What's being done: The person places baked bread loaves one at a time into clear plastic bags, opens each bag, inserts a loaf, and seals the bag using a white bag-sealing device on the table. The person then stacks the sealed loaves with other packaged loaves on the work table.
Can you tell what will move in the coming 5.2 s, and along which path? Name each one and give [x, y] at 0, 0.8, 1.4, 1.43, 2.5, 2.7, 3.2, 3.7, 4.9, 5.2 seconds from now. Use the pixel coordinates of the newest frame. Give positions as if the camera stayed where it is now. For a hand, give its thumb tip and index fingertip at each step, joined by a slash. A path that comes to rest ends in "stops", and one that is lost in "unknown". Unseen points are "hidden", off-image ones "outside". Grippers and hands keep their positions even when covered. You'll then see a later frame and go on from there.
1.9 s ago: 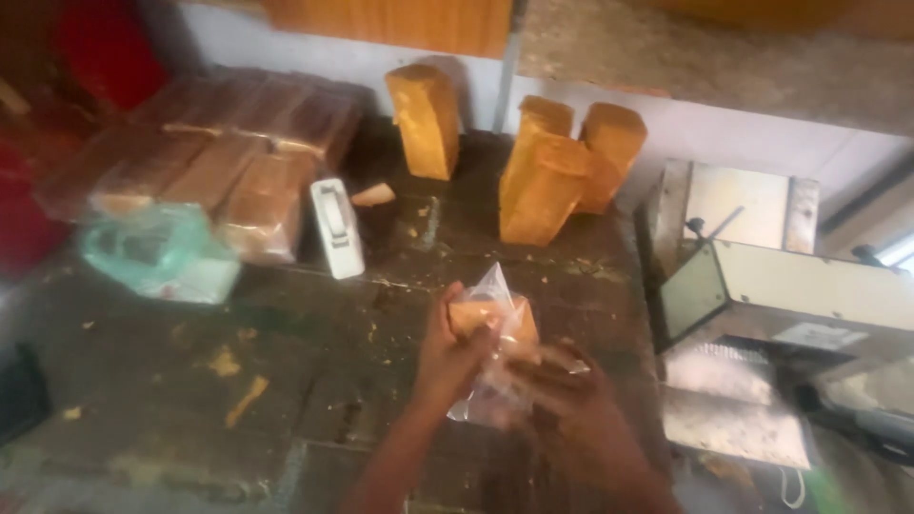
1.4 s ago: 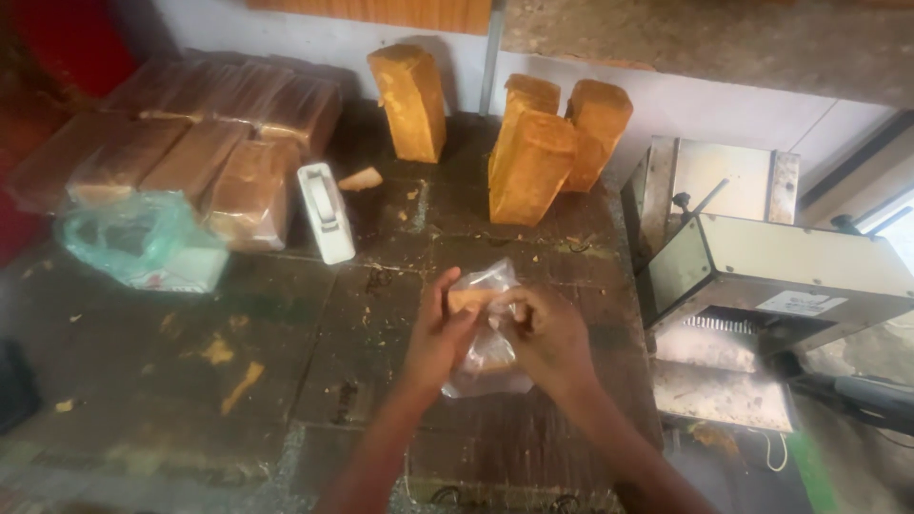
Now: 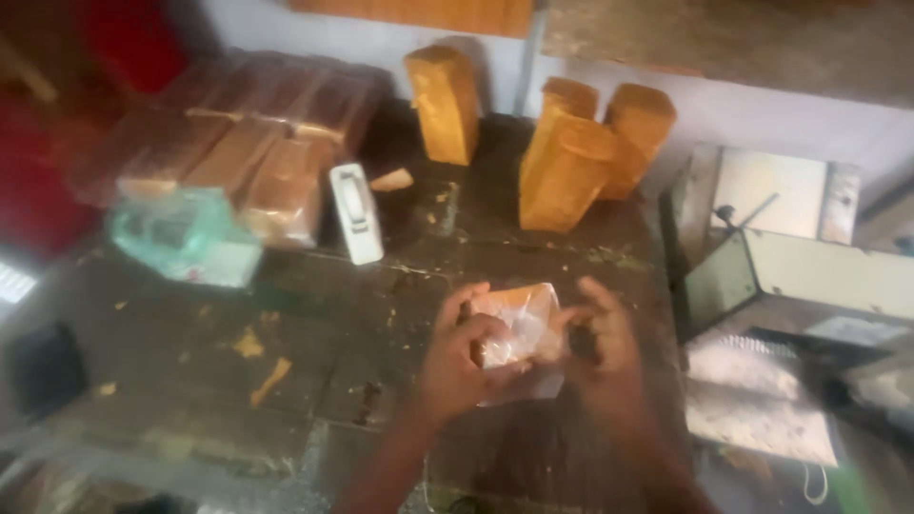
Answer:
bread loaf in clear bag: [517, 340] [323, 314] [392, 295] [405, 290] [430, 285] [448, 287] [443, 283] [445, 282] [451, 280] [453, 278]
white tape dispenser: [356, 213] [327, 209] [412, 238] [414, 237] [524, 281] [524, 281] [520, 290] [531, 295] stops
left hand: [519, 366]/[499, 332] [293, 319]/[262, 315] [367, 293]/[341, 286] [378, 290]/[352, 282] [430, 281]/[406, 272] [446, 285]/[424, 270] [438, 291]/[426, 274] [443, 292]/[430, 276] [428, 318]/[433, 274] [435, 306]/[441, 264]
right hand: [550, 356]/[582, 287] [339, 260]/[362, 245] [434, 268]/[440, 260] [444, 270]/[449, 261] [558, 350]/[591, 319] [577, 351]/[587, 324] [538, 307]/[530, 308] [558, 364]/[560, 354] [449, 284]/[442, 305] [451, 287]/[439, 305]

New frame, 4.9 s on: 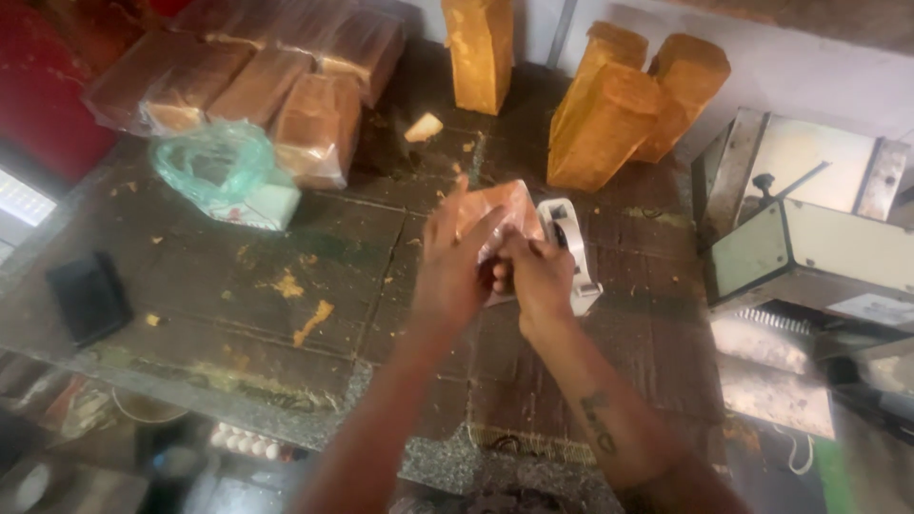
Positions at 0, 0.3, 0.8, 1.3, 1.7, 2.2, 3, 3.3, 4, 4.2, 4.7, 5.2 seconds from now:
bread loaf in clear bag: [493, 231] [496, 229] [495, 229] [479, 232] [444, 204] [402, 159] [353, 113] stops
white tape dispenser: [570, 253] [570, 253] [570, 253] [570, 253] [570, 253] [570, 253] [530, 252] [587, 263] [651, 237] stops
golden bread loaf: [603, 128] [603, 128] [603, 128] [603, 128] [603, 128] [603, 128] [603, 128] [603, 128] [606, 118] [617, 114] [623, 134] [562, 202]
left hand: [487, 265]/[499, 219] [495, 253]/[508, 210] [509, 263]/[510, 203] [473, 232]/[464, 197] [410, 233]/[369, 187] [372, 180]/[350, 153] [427, 201]/[408, 176] [516, 213]/[515, 197] [539, 153]/[546, 164] [551, 138]/[554, 154] [554, 136]/[555, 150] [504, 224]/[509, 230]
right hand: [509, 232]/[500, 253] [514, 235]/[499, 253] [517, 254]/[508, 258] [503, 299]/[513, 286] [456, 259]/[474, 219] [405, 206]/[418, 190] [502, 200]/[533, 158] [574, 219]/[594, 191] [612, 132]/[652, 64] [628, 123]/[659, 67] [654, 128]/[688, 75] [580, 198]/[600, 134]

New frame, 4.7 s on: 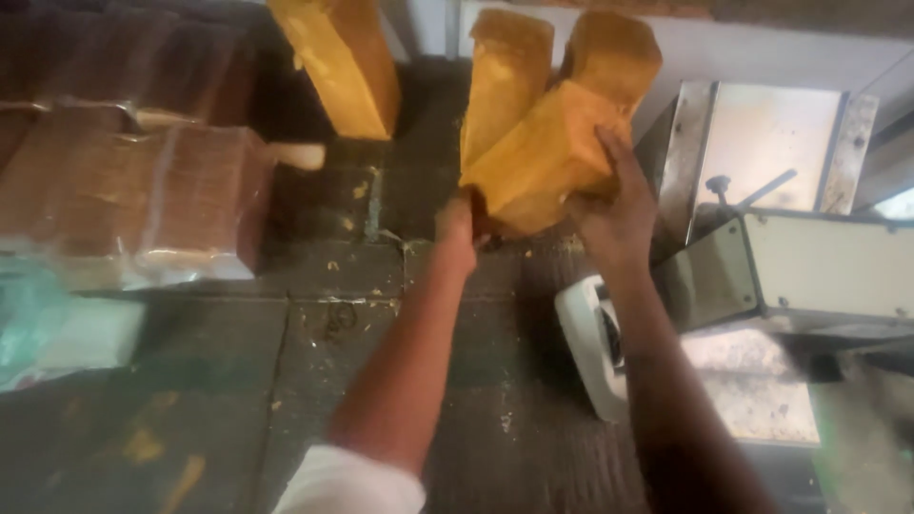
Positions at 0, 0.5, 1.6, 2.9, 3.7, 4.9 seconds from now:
golden bread loaf: [546, 160] [475, 279] [407, 332] stops
green plastic bag of packaging bags: [54, 321] [54, 321] [35, 302] [109, 295] [121, 330] [117, 307]
left hand: [463, 185]/[471, 194] [418, 319]/[428, 318] outside outside [7, 379]/outside [167, 267]/[156, 251]
right hand: [576, 193]/[607, 128] [495, 328]/[504, 247] [15, 384]/outside [70, 339]/[102, 327] [120, 346]/[133, 334] [324, 240]/[319, 242]

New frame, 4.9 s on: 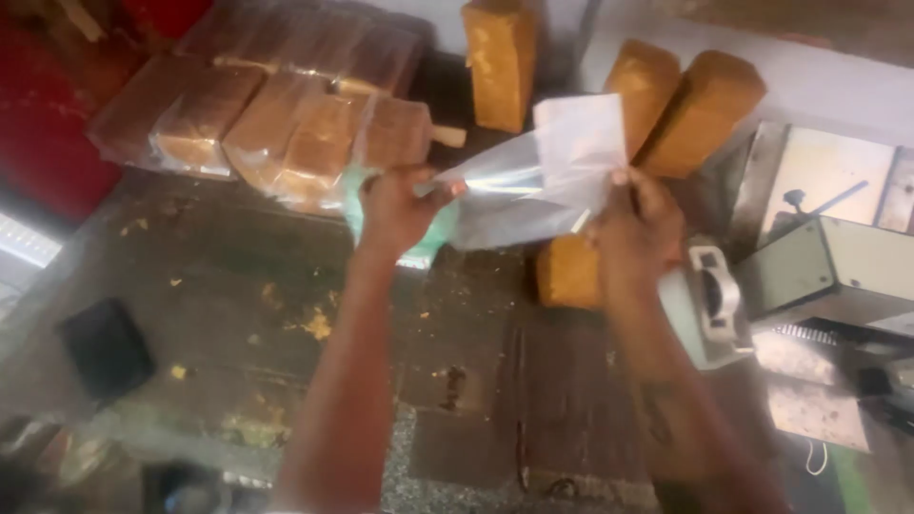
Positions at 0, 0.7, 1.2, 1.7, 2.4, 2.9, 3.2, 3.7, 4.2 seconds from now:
clear plastic bag: [543, 178] [649, 349] [650, 347] [687, 368] [663, 377] [690, 343] [677, 301] [682, 294] [685, 284]
green plastic bag of packaging bags: [403, 217] [437, 224] stops
left hand: [459, 188]/[443, 177] [665, 285]/[648, 260] [642, 305]/[622, 263] [712, 280]/[726, 244] [644, 256]/[640, 255] [648, 232]/[648, 235] [655, 213]/[650, 220] [645, 208]/[641, 211] [620, 200]/[619, 208]
right hand: [616, 174]/[601, 178] [698, 299]/[700, 271] [739, 315]/[745, 272] [711, 346]/[690, 334] [747, 292]/[709, 281] [721, 243]/[717, 223] [722, 236]/[708, 213] [706, 220]/[688, 209] [710, 225]/[687, 212]

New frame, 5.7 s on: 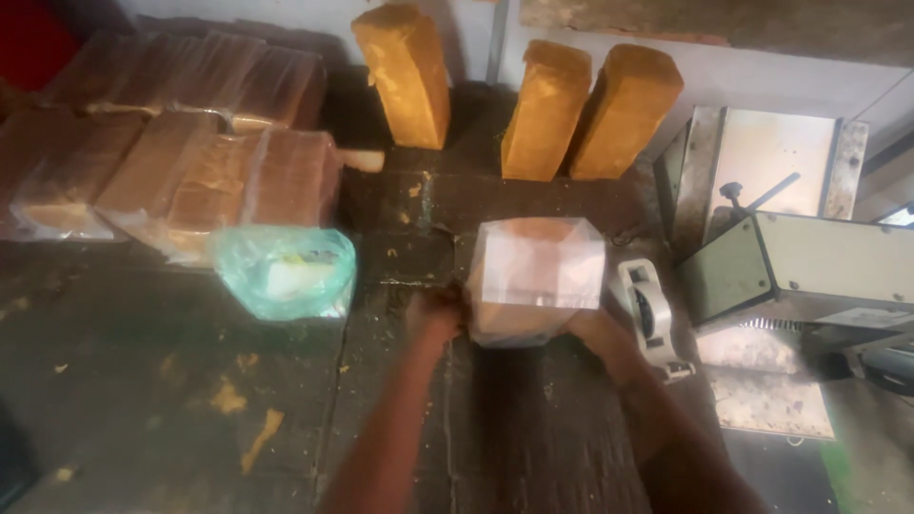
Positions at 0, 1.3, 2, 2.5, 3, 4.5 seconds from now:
golden bread loaf: [528, 280] [513, 302] [512, 361] [527, 280] [492, 324] [503, 311]
clear plastic bag: [536, 277] [513, 311] [503, 338] [525, 273] [499, 313] [504, 299]
left hand: [458, 298]/[457, 300] [448, 308]/[439, 306] [488, 206]/[484, 186] [476, 243]/[496, 223] [459, 251]/[448, 223] [515, 280]/[467, 224]
right hand: [533, 308]/[542, 287] [563, 344]/[557, 318] [575, 201]/[563, 195] [581, 248]/[566, 250] [597, 261]/[593, 229] [506, 309]/[542, 236]

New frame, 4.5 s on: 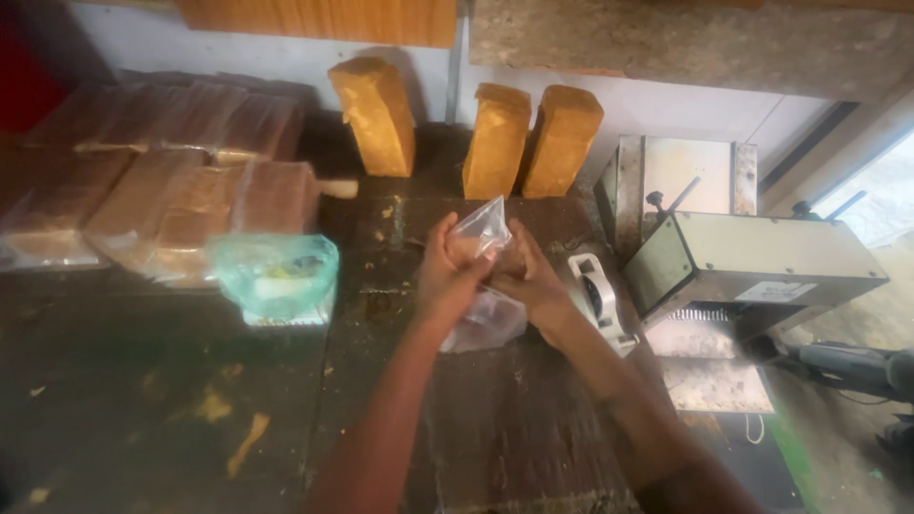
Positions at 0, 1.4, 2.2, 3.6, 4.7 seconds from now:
left hand: [491, 255]/[449, 215] [475, 271]/[433, 204] [493, 295]/[492, 264] [507, 279]/[494, 267] [506, 297]/[509, 253]
right hand: [485, 278]/[510, 223] [508, 263]/[498, 246] [522, 289]/[518, 274] [607, 353]/[606, 357] [514, 279]/[508, 295]

